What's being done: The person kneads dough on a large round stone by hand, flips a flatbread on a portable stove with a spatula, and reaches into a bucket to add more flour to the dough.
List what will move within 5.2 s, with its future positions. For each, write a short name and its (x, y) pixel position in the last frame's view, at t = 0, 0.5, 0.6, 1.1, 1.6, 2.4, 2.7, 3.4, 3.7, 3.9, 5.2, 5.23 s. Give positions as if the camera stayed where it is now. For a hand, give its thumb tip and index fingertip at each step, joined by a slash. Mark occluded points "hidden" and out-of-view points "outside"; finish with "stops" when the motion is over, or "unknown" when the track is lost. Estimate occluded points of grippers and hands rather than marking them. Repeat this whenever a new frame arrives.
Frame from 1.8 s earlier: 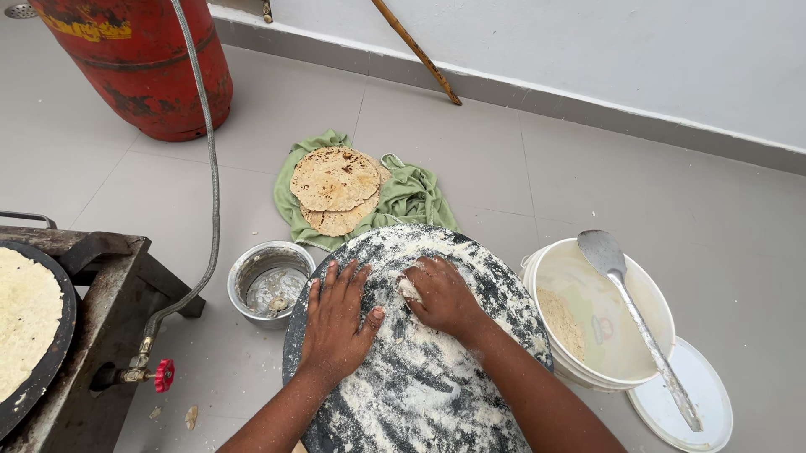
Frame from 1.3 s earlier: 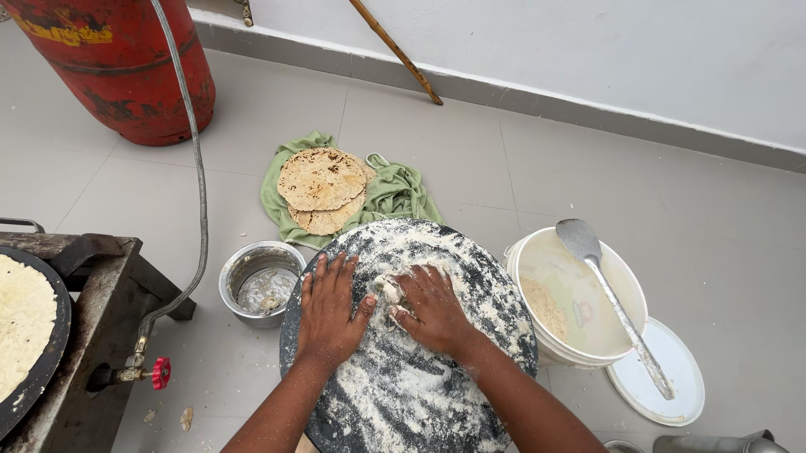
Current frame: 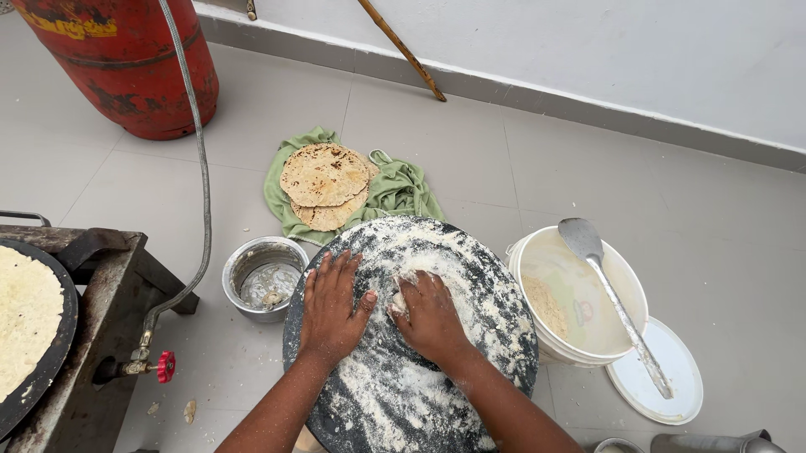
lump of pale dough: (403, 299) (413, 283) (412, 286) (427, 319) (407, 342) (379, 318) (442, 303) (415, 328) (441, 272) (414, 263) (425, 301) (425, 300)
right hand: (396, 315)/(406, 280) (394, 262)/(414, 259) (393, 266)/(413, 260) (439, 337)/(440, 318) (390, 367)/(401, 330) (373, 316)/(378, 287) (439, 306)/(456, 264) (419, 339)/(416, 308) (445, 272)/(453, 241) (408, 267)/(410, 245) (448, 321)/(451, 309) (445, 313)/(450, 301)

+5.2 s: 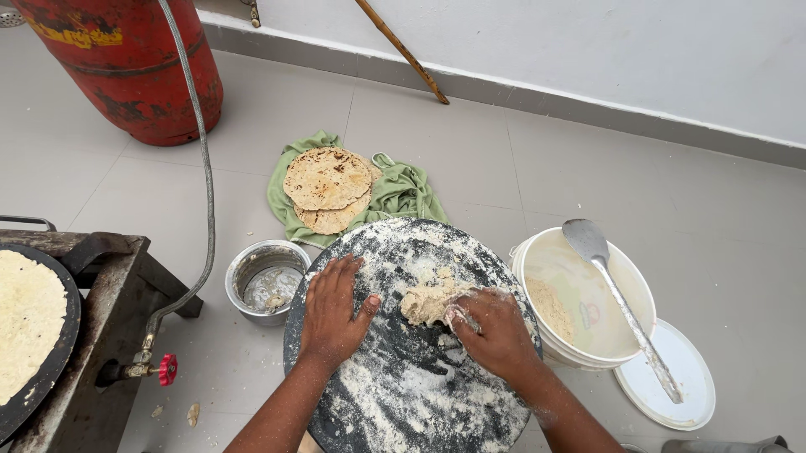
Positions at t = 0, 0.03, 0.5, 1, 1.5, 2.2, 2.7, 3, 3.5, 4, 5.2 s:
lump of pale dough: (427, 303) (427, 303) (429, 302) (433, 310) (422, 256) (414, 304) (401, 301) (414, 249) (349, 278) (413, 326) (414, 312)
left hand: (379, 294)/(357, 259) (380, 294)/(357, 259) (378, 294)/(356, 259) (375, 295)/(356, 259) (378, 295)/(358, 259) (377, 294)/(356, 259) (376, 297)/(357, 259) (369, 295)/(354, 258) (356, 291)/(342, 252) (360, 290)/(347, 254) (368, 291)/(354, 258)
right hand: (449, 323)/(453, 311) (447, 315)/(452, 304) (455, 275)/(470, 256) (430, 334)/(439, 301) (415, 241)/(428, 224) (410, 285)/(448, 255) (391, 304)/(407, 267) (410, 217)/(434, 195) (348, 289)/(354, 256) (444, 308)/(454, 291) (429, 341)/(416, 328)

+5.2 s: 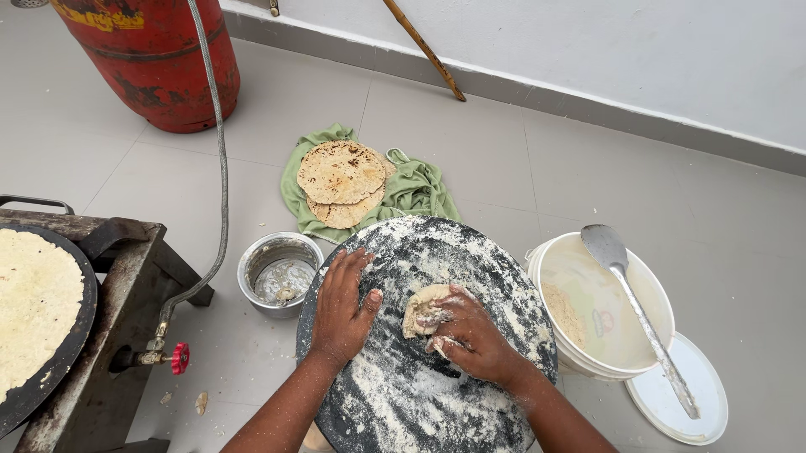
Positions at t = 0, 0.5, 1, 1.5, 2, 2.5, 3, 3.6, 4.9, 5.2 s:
lump of pale dough: (427, 311) (413, 339) (426, 301) (417, 322) (434, 286) (416, 309) (421, 266) (406, 294) (453, 312) (453, 312)
left hand: (384, 289)/(369, 255) (382, 288)/(367, 255) (381, 288)/(370, 260) (385, 289)/(372, 259) (385, 289)/(373, 260) (386, 289)/(373, 260) (386, 289)/(373, 259) (385, 287)/(373, 260) (394, 291)/(380, 264) (395, 293)/(380, 267)
right hand: (442, 341)/(429, 327) (392, 365)/(412, 322) (408, 228)/(427, 202) (401, 335)/(408, 295) (414, 291)/(457, 257) (404, 315)/(417, 287) (406, 280)/(431, 242) (401, 301)/(415, 283) (499, 294)/(506, 274) (474, 308)/(512, 300)

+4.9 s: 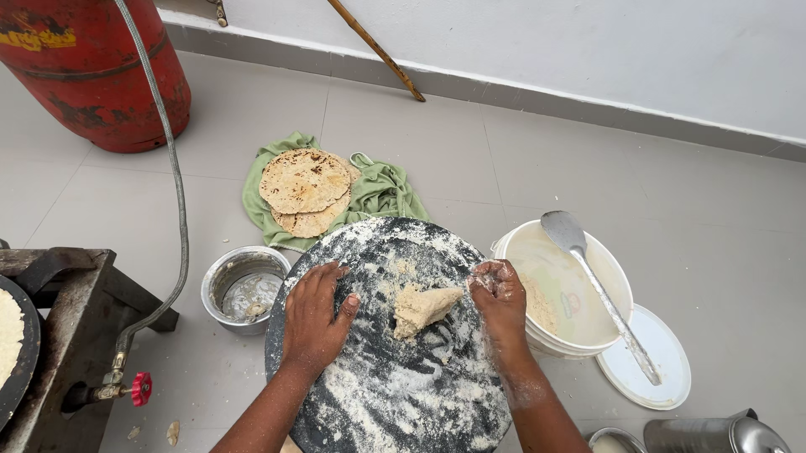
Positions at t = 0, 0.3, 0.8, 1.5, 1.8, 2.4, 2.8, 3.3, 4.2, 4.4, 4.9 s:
lump of pale dough: (422, 308) (422, 308) (395, 237) (384, 335) (396, 312) (398, 311) (430, 341) (396, 279) (444, 246) (462, 298) (431, 298)
right hand: (465, 286)/(471, 266) (442, 302)/(480, 290) (382, 234)/(401, 201) (374, 349)/(375, 320) (378, 293)/(383, 264) (395, 303)/(388, 270) (437, 352)/(426, 340) (376, 244)/(396, 202) (435, 251)/(443, 232) (456, 301)/(464, 277) (425, 299)/(428, 287)

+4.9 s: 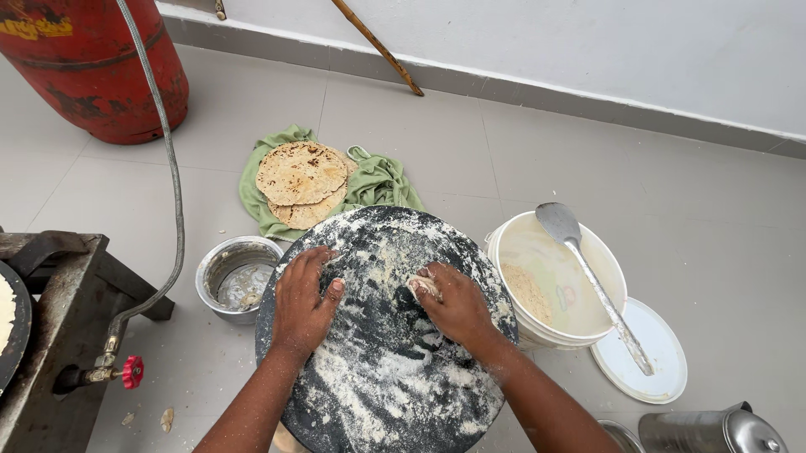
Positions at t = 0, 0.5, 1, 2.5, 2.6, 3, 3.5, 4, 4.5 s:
lump of pale dough: (423, 287) (321, 315) (424, 345) (428, 283) (424, 269) (410, 265) (391, 260) (433, 312) (396, 268)
left hand: (344, 279)/(331, 254) (301, 270)/(304, 242) (338, 274)/(325, 249) (343, 276)/(328, 251) (343, 277)/(329, 254) (345, 279)/(331, 256) (343, 276)/(327, 253) stops
right hand: (417, 288)/(420, 277) (321, 323)/(323, 301) (426, 357)/(437, 353) (424, 265)/(427, 242) (412, 236)/(416, 216) (394, 402)/(406, 333) (364, 214)/(387, 182) (422, 336)/(433, 321) (383, 247)/(405, 206)

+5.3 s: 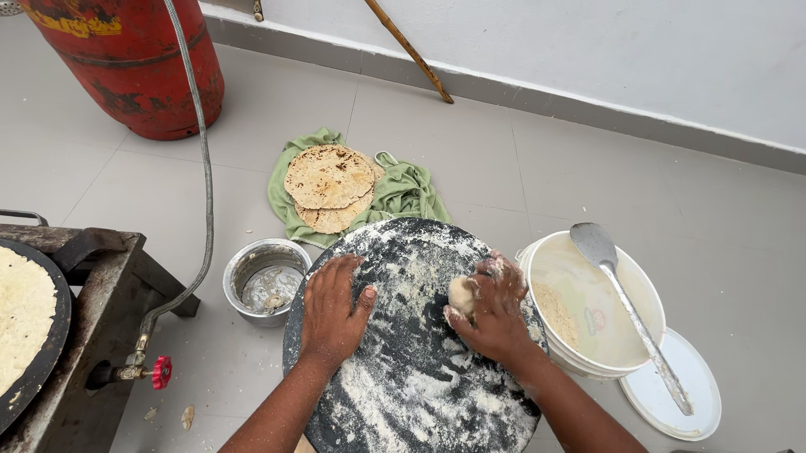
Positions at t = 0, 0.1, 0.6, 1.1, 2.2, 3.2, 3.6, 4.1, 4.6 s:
lump of pale dough: (463, 296) (454, 270) (436, 343) (424, 272) (424, 323) (436, 293) (394, 345) (433, 291) (446, 346)
left hand: (373, 284)/(357, 257) (371, 284)/(355, 257) (374, 277)/(354, 250) (370, 275)/(351, 250) (376, 280)/(359, 253) (370, 276)/(351, 247) (363, 275)/(345, 245) (366, 278)/(350, 248) (369, 280)/(353, 250)
right hand: (450, 315)/(464, 282) (445, 255)/(464, 221) (404, 413)/(419, 341) (396, 228)/(424, 193) (404, 333)/(418, 315) (438, 260)/(463, 225) (387, 359)/(375, 320) (408, 245)/(430, 206) (437, 397)/(448, 325)

